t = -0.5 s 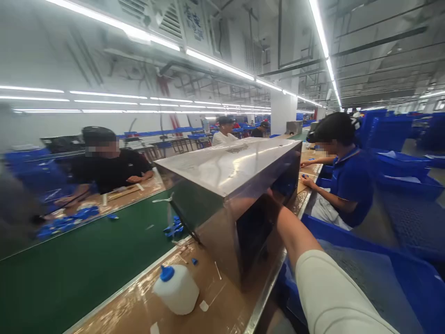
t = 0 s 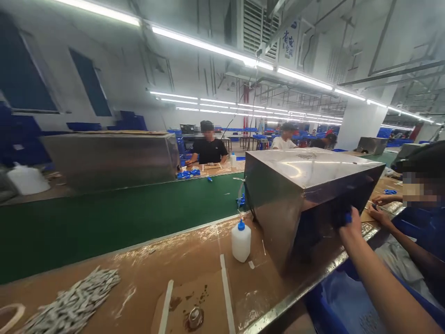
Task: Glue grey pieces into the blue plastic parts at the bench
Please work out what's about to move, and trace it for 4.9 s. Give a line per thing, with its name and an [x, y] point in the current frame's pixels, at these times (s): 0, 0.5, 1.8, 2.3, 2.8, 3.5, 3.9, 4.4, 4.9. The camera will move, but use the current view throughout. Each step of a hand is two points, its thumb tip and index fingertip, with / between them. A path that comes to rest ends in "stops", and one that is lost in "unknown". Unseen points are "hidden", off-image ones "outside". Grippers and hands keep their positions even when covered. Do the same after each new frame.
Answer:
handful of blue plastic parts: [347, 218] [276, 314] [177, 263] stops
blue plastic part: hidden hidden hidden [140, 270] [165, 272] [198, 273] [203, 272] stops
small grey piece: hidden hidden hidden [193, 290] [207, 291] [197, 313] [193, 320] [211, 264] [206, 268]
right hand: [354, 204]/[346, 201] [266, 284]/[258, 283] [104, 310]/[94, 310] [191, 288]/[197, 284] [203, 297]/[207, 293] [198, 316]/[194, 319] [196, 319]/[192, 323] [212, 261]/[213, 258] [205, 268]/[207, 268]

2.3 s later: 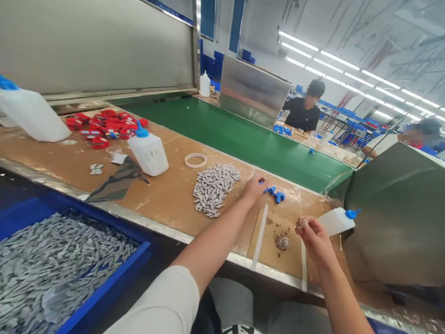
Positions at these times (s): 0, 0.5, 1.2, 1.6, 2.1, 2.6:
blue plastic part: [262, 181] [274, 194] [292, 213] stops
small grey piece: [301, 225] [299, 232] [291, 240] [287, 240] [305, 216] [297, 215]
right hand: [303, 224]/[302, 223] [299, 235]/[295, 232] [293, 243]/[288, 241] [291, 243]/[285, 241] [310, 216]/[306, 214] [299, 215]/[296, 215]

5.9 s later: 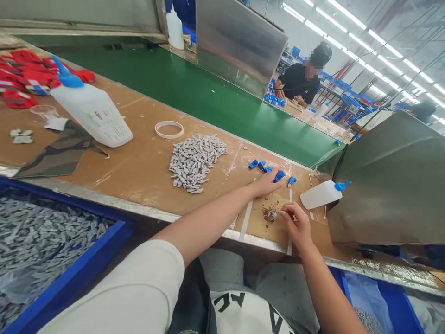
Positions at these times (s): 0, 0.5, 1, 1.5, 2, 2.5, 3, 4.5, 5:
blue plastic part: [280, 175] [279, 177] [279, 184] [277, 184] [277, 184] [275, 186] [276, 187] [286, 180] [286, 180]
small grey piece: [280, 212] [277, 213] [294, 187] [290, 186] [288, 185] [283, 187] [276, 190] hidden hidden
left hand: [284, 183]/[284, 174] [284, 183]/[285, 179] [283, 189]/[282, 188] [279, 187]/[278, 186] [277, 187]/[275, 185] [271, 187]/[273, 185] [276, 179]/[267, 189] unknown
right hand: [281, 212]/[282, 216] [282, 211]/[282, 214] [301, 185]/[297, 188] [297, 186]/[293, 189] [292, 185]/[289, 188] [285, 186]/[284, 192] [278, 192]/[276, 198] [248, 170]/[247, 170] unknown

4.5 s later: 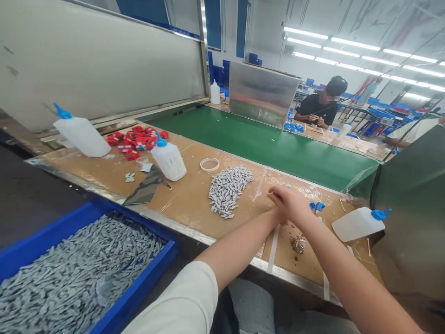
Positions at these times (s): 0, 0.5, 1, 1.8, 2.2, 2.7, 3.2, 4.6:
blue plastic part: hidden [291, 199] [304, 203] [304, 208] [305, 213] [305, 214] [304, 215] hidden
small grey piece: hidden hidden hidden [316, 230] [313, 213] [310, 217] [310, 216] hidden

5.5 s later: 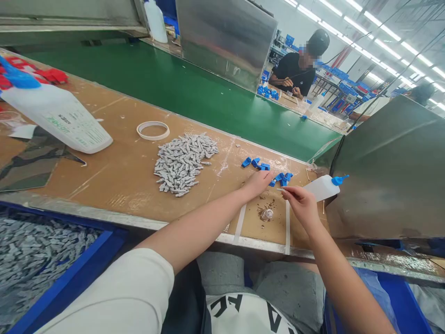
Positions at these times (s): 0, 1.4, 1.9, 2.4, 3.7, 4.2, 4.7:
blue plastic part: hidden hidden hidden hidden [253, 160] [256, 163] [261, 174]
small grey piece: [282, 189] [273, 188] [282, 193] [279, 186] hidden hidden hidden
right hand: [284, 191]/[281, 191] [274, 190]/[275, 198] [280, 198]/[276, 197] [283, 185]/[282, 196] [281, 185]/[281, 194] [194, 164]/[199, 159] [267, 183]/[264, 180]

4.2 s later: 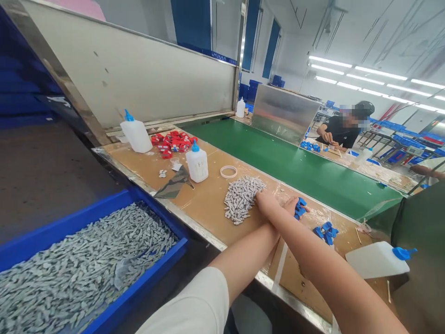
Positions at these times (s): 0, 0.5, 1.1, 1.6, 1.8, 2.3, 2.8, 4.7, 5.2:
blue plastic part: [300, 208] [304, 220] [306, 230] [314, 232] [315, 236] [315, 237] [314, 236] hidden hidden
small grey piece: hidden [314, 219] [318, 264] [323, 258] [336, 241] [329, 236] [325, 234] hidden hidden
left hand: [292, 195]/[287, 197] [312, 206]/[319, 218] [322, 212]/[320, 224] [323, 220]/[318, 237] [324, 223]/[319, 240] [322, 224]/[316, 237] [319, 223]/[312, 235] [313, 204]/[317, 218] [320, 212]/[319, 231]
right hand: [253, 200]/[256, 196] [314, 229]/[309, 226] [324, 268]/[316, 266] [329, 261]/[323, 260] [340, 243]/[335, 243] [328, 237]/[329, 244] [329, 240]/[330, 244] [300, 220]/[295, 217] [318, 268]/[316, 267]

